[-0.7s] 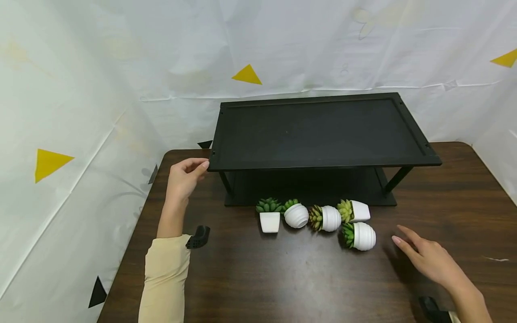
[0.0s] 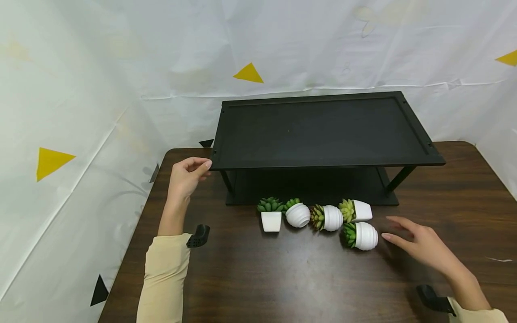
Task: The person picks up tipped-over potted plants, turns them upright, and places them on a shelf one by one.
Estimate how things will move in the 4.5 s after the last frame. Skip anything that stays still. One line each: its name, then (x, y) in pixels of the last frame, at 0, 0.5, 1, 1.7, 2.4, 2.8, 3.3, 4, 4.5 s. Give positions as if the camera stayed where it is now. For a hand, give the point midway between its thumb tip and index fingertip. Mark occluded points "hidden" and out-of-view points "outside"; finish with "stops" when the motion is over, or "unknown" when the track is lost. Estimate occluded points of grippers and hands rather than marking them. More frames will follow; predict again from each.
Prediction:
green succulent in round white ribbed pot: (361, 235) (361, 235) (361, 235) (360, 236) (363, 236) (364, 237) (366, 237) (369, 236) (372, 235)
right hand: (381, 223) (367, 224) (363, 226) (360, 230) (362, 230) (364, 233) (366, 234) (368, 233) (372, 234)

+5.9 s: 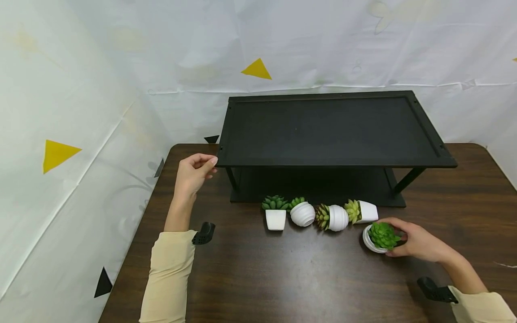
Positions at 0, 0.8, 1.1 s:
green succulent in round white ribbed pot: (380, 237) (383, 234) (384, 227)

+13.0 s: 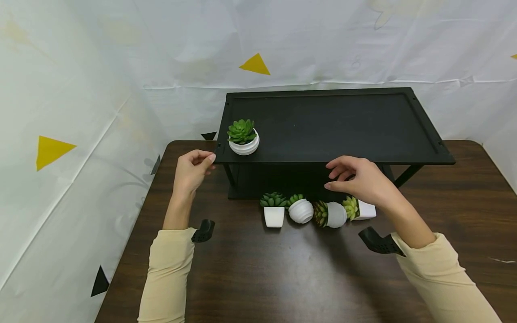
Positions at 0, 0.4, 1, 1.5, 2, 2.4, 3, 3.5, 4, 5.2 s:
right hand: (324, 177) (335, 186) (348, 198) (361, 205) (362, 206) (359, 205) (358, 206) (358, 206) (358, 207) (364, 206)

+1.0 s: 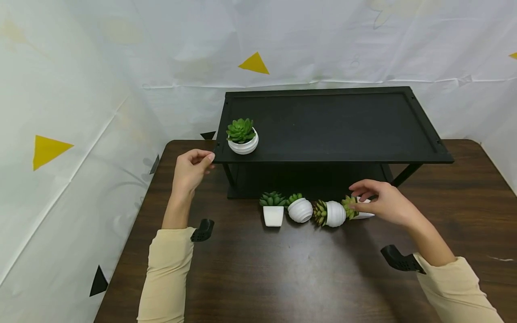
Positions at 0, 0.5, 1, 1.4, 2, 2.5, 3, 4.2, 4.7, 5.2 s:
yellow-green succulent in square white pot: (358, 208) (358, 208) (358, 207) (358, 207) (358, 206) (358, 206) (358, 205) (361, 206) (367, 209) (373, 212)
right hand: (347, 197) (360, 205) (361, 205) (358, 204) (357, 205) (357, 205) (357, 206) (363, 205) (372, 210) (379, 212)

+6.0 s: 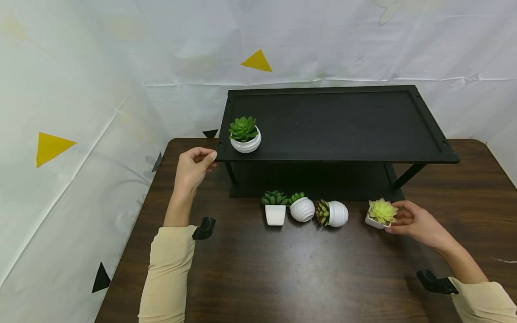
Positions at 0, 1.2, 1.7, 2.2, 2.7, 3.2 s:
yellow-green succulent in square white pot: (380, 214) (380, 215) (383, 214) (385, 210) (383, 204) hidden

